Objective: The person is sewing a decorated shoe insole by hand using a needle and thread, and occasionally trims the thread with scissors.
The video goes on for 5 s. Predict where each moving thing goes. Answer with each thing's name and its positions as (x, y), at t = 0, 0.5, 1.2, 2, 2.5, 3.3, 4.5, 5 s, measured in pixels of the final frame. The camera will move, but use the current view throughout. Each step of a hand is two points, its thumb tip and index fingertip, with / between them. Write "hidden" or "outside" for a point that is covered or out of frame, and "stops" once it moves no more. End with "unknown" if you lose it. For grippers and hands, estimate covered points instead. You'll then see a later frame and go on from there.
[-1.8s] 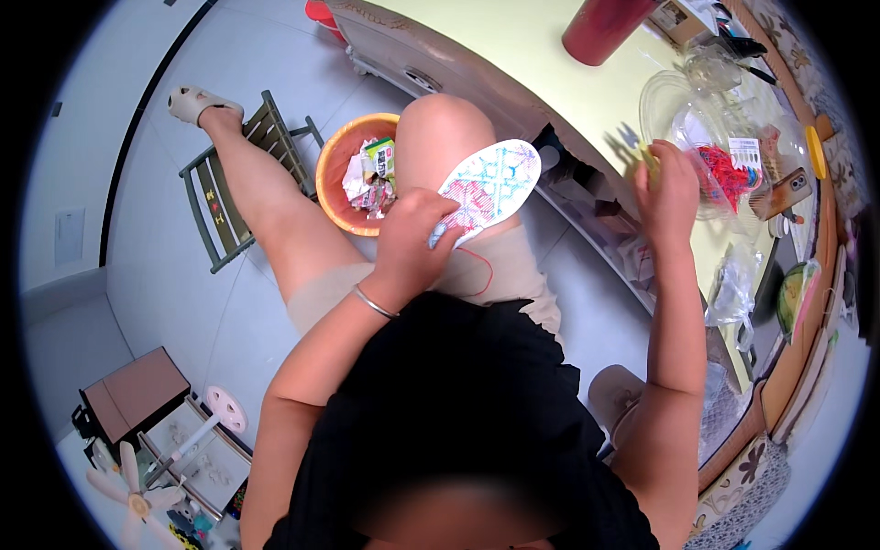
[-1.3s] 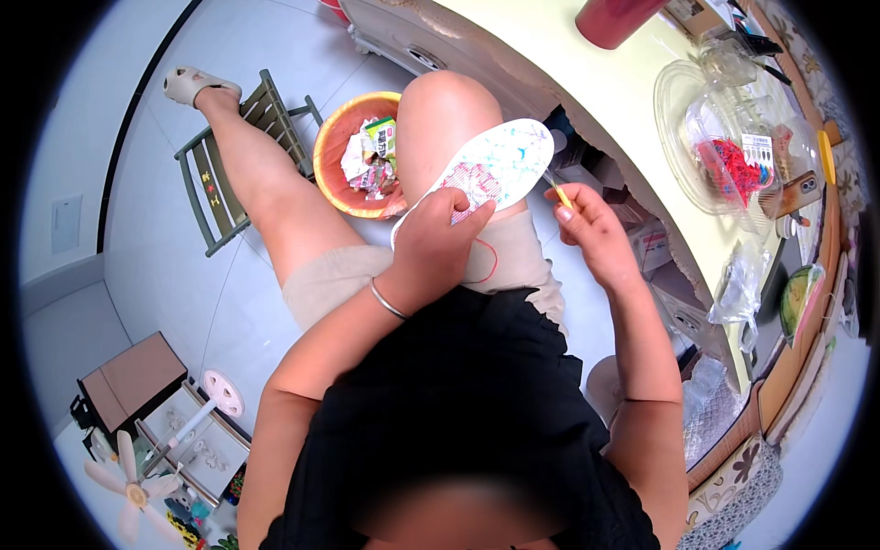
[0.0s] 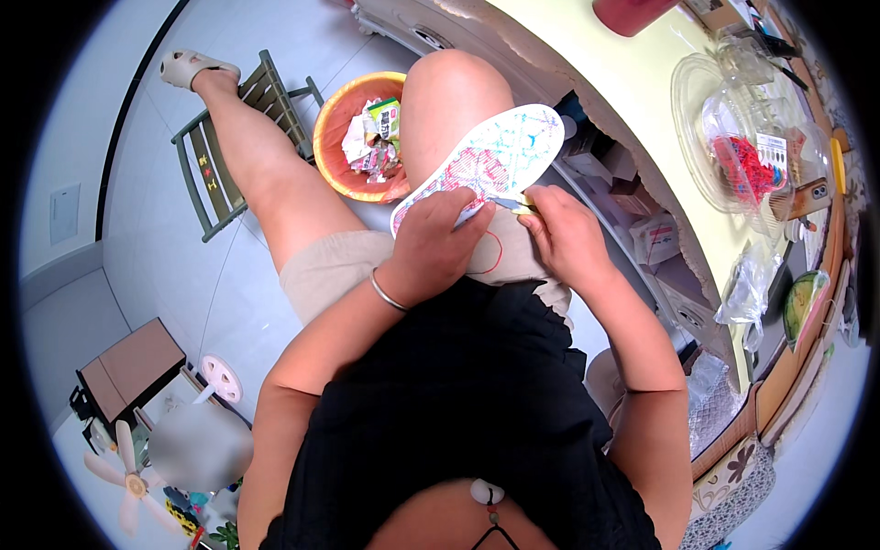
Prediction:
embroidered shoe insole: (476, 168) (474, 168) (473, 166) (472, 166) (471, 165) (471, 129) stops
small yellow thread snips: (518, 208) (514, 207) (510, 206) (508, 205) (596, 160) (660, 120) (662, 121) (666, 126)
white table drawer: (429, 39) (429, 39) (429, 39) (429, 39) (429, 39) (429, 39) (445, 52) (408, 59)
left hand: (474, 227)/(491, 208) (473, 229)/(489, 209) (471, 225)/(491, 208) (471, 229)/(488, 209) (469, 228)/(492, 212) (440, 82)/(427, 51) (454, 60)/(454, 41) (427, 80)/(424, 68)
right hand: (524, 217)/(531, 195) (522, 218)/(526, 201) (518, 216)/(527, 202) (516, 217)/(524, 201) (580, 173)/(598, 154) (657, 127)/(672, 106) (660, 140)/(665, 120) (530, 129)/(525, 115)

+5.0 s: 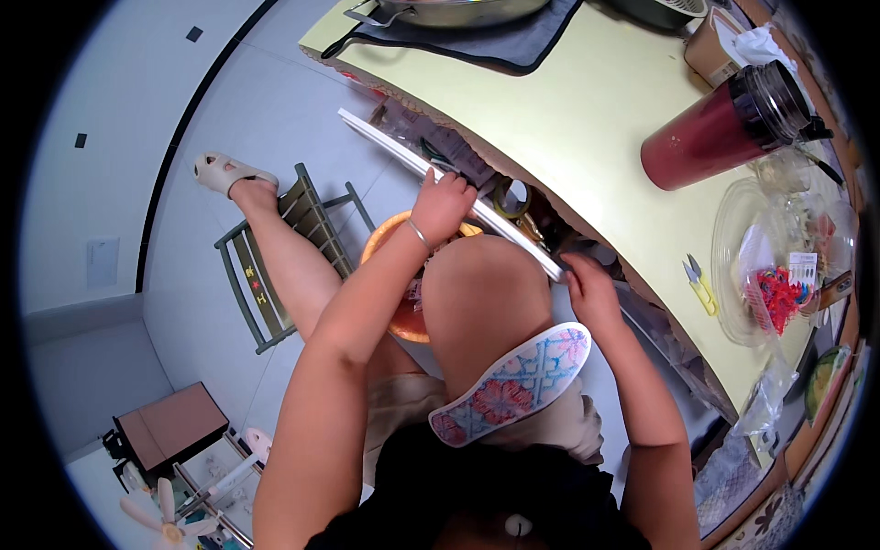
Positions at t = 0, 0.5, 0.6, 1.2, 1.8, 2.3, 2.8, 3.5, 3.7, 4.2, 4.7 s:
embroidered shoe insole: (510, 390) (510, 390) (510, 390) (510, 390) (510, 390) (510, 390) (493, 397) (503, 370) (506, 373) (504, 374) (495, 371)
large scissors with green and yellow handles: hidden hidden hidden hidden (413, 186) (593, 348) (645, 389) (598, 393) (593, 392) (588, 390) (590, 384)
white table drawer: (448, 192) (438, 189) (441, 189) (434, 192) (443, 190) (413, 199) stops
left hand: (469, 213)/(465, 199) (439, 169)/(423, 167) (438, 168)/(428, 169) (429, 159)/(438, 149) (366, 172)/(373, 164) (447, 349)/(484, 348) (478, 386)/(461, 364) (496, 389)/(499, 386) (495, 391)/(495, 391) (496, 390)/(495, 391) (471, 405)/(458, 370)
right hand: (572, 273)/(567, 257) (538, 242)/(536, 247) (539, 243)/(539, 248) (537, 244)/(538, 250) (560, 261)/(560, 254) (585, 425)/(536, 372) (581, 429)/(585, 384) (594, 422)/(631, 394) (593, 419)/(627, 392) (601, 412)/(626, 392) (606, 406)/(627, 390)

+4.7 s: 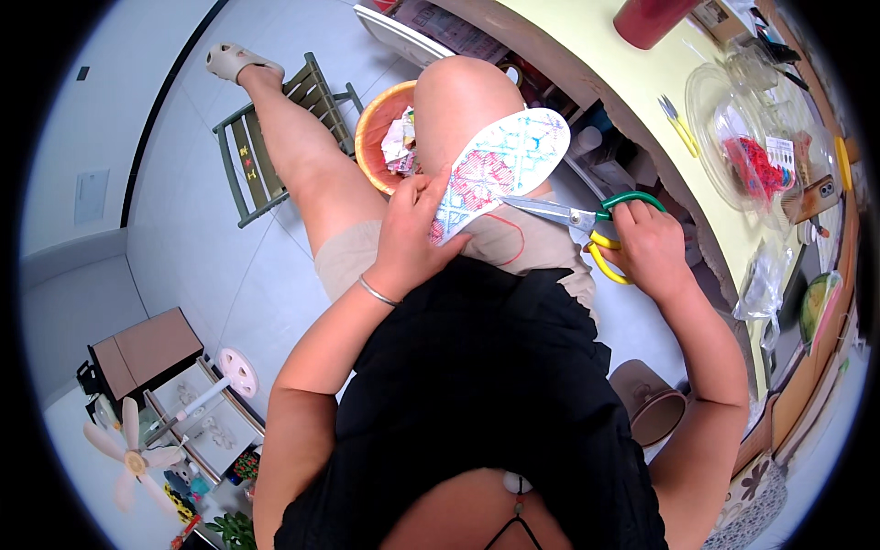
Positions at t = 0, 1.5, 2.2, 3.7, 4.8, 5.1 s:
embroidered shoe insole: (488, 172) (490, 167) (490, 169) (513, 159) stops
left hand: (460, 229)/(451, 167) (462, 220)/(456, 156) (462, 220)/(455, 158) (499, 191)/(501, 185) stops
right hand: (601, 247)/(622, 221) (586, 239)/(616, 213) (592, 236)/(618, 215) (597, 237)/(617, 215) (586, 239)/(614, 216) (583, 241)/(614, 216)

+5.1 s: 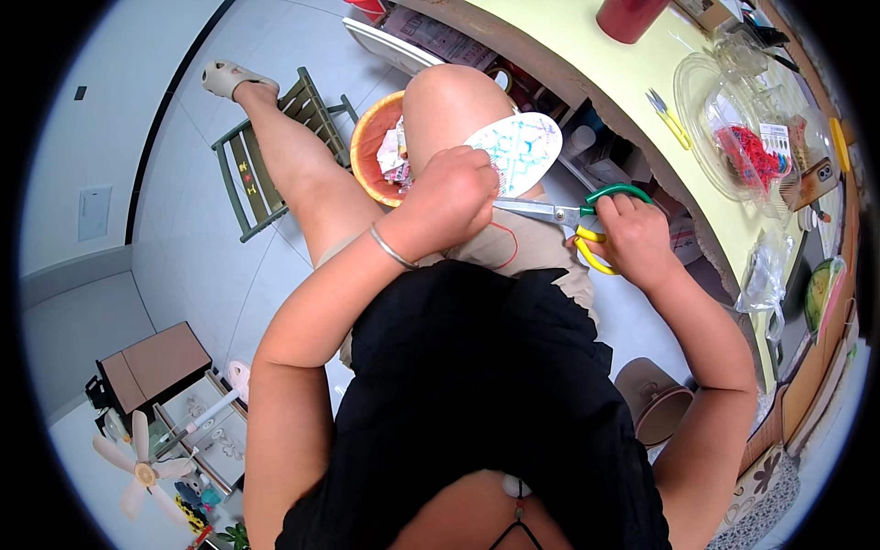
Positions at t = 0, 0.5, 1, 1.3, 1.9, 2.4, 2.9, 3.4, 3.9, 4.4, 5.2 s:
embroidered shoe insole: (502, 162) (499, 162) (498, 165) (501, 165) (479, 179) (489, 183) (441, 209) (346, 238) (354, 221) (367, 223) (366, 217)
large scissors with green and yellow handles: (569, 214) (568, 211) (559, 213) (559, 212) (614, 196) (589, 160) (496, 72) (475, 69) hidden hidden hidden
white table drawer: (407, 56) (407, 56) (407, 56) (407, 56) (407, 56) (407, 56) (407, 56) (407, 56) (401, 51) (458, 59) (441, 59)
needle with red thread: (514, 242) (514, 242) (514, 242) (514, 242) (514, 242) (514, 242) (514, 242) (514, 242) (514, 242) (514, 242) (499, 219)
left hand: (487, 195)/(486, 191) (485, 184)/(486, 179) (485, 185)/(483, 180) (491, 183)/(486, 180) (389, 155)/(386, 148) (468, 226)/(487, 200) (409, 245)/(394, 190) (345, 260)/(349, 240) (337, 240)/(363, 217) (353, 241)/(376, 217) (355, 244)/(377, 216)
right hand: (578, 241)/(607, 214) (572, 242)/(609, 213) (566, 243)/(601, 217) (567, 241)/(601, 216) (589, 223)/(624, 205) (581, 186)/(608, 170) (498, 79)/(511, 87) (479, 79)/(492, 78) (468, 91)/(467, 88) (490, 66)/(486, 53) (507, 273)/(504, 265)

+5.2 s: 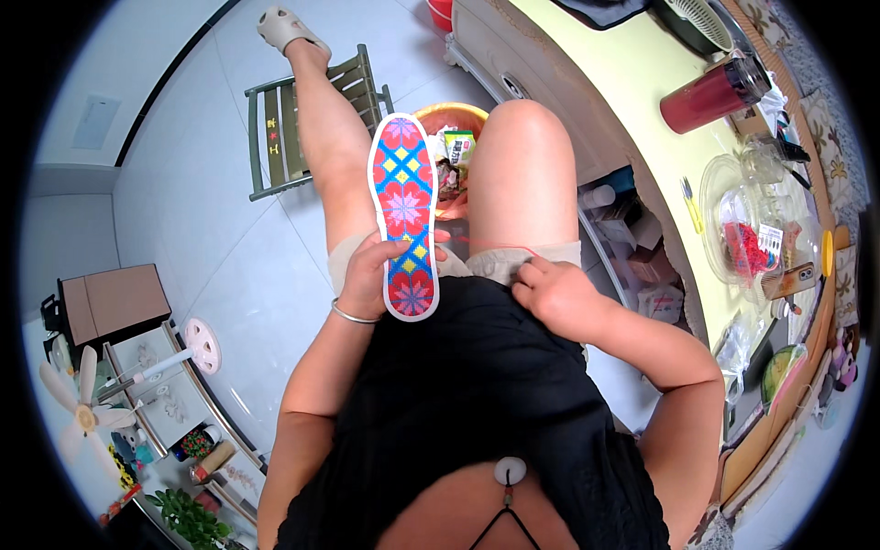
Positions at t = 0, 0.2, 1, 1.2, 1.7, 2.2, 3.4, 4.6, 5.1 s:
embroidered shoe insole: (404, 214) (412, 216) (451, 214) (438, 229) (469, 237) (445, 257) (410, 232) (373, 241) (496, 276)
needle with red thread: (528, 252) (533, 243) (596, 224) (666, 134) (578, 190) (653, 82) (461, 228) (419, 245) hidden
left hand: (406, 240)/(427, 219) (412, 245)/(433, 225) (444, 248)/(447, 232) (425, 250)/(426, 240) (449, 265)/(454, 229) (415, 263)/(429, 238) (416, 235)/(433, 245) (409, 241)/(417, 265) (462, 272)/(462, 274)
right hand: (531, 303)/(529, 295) (539, 301)/(537, 291) (711, 163)/(701, 161) (812, 132)/(802, 117) (619, 138)/(612, 136) (731, 78)/(723, 73) (480, 236)/(477, 227) (454, 250)/(451, 246) (495, 243)/(485, 226)

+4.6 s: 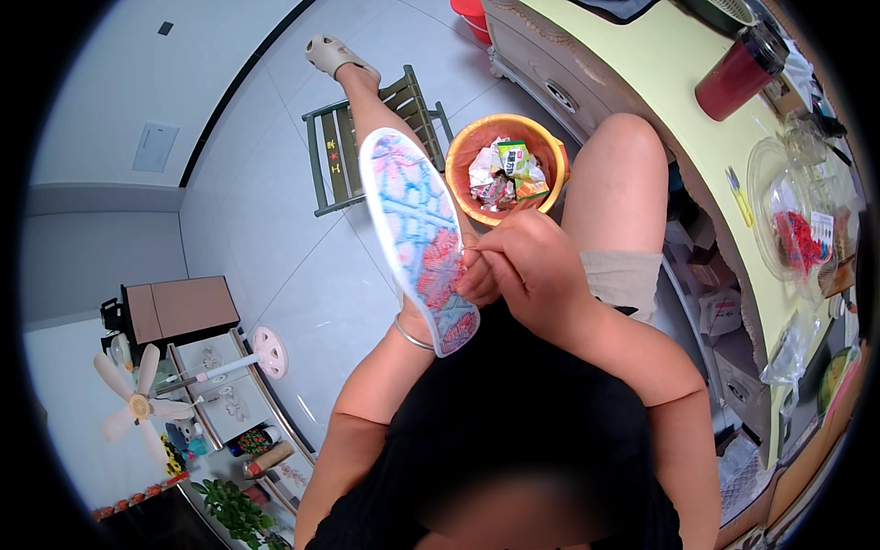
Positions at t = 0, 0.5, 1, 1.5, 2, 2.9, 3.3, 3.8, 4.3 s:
embroidered shoe insole: (426, 247) (541, 282) (551, 288) (552, 288) (554, 289) (558, 292) stops
left hand: (455, 245)/(463, 266) (506, 273)/(507, 275) (515, 283)/(510, 285) (518, 281)/(514, 283) (516, 280)/(516, 283) (520, 286)/(519, 291) stops
right hand: (495, 251)/(491, 246) (541, 245)/(532, 229) (541, 256)/(529, 246) (538, 271)/(535, 244) (543, 261)/(533, 246) (548, 251)/(540, 255) (555, 251)/(543, 250) (561, 251)/(545, 244) (561, 256)/(549, 245)

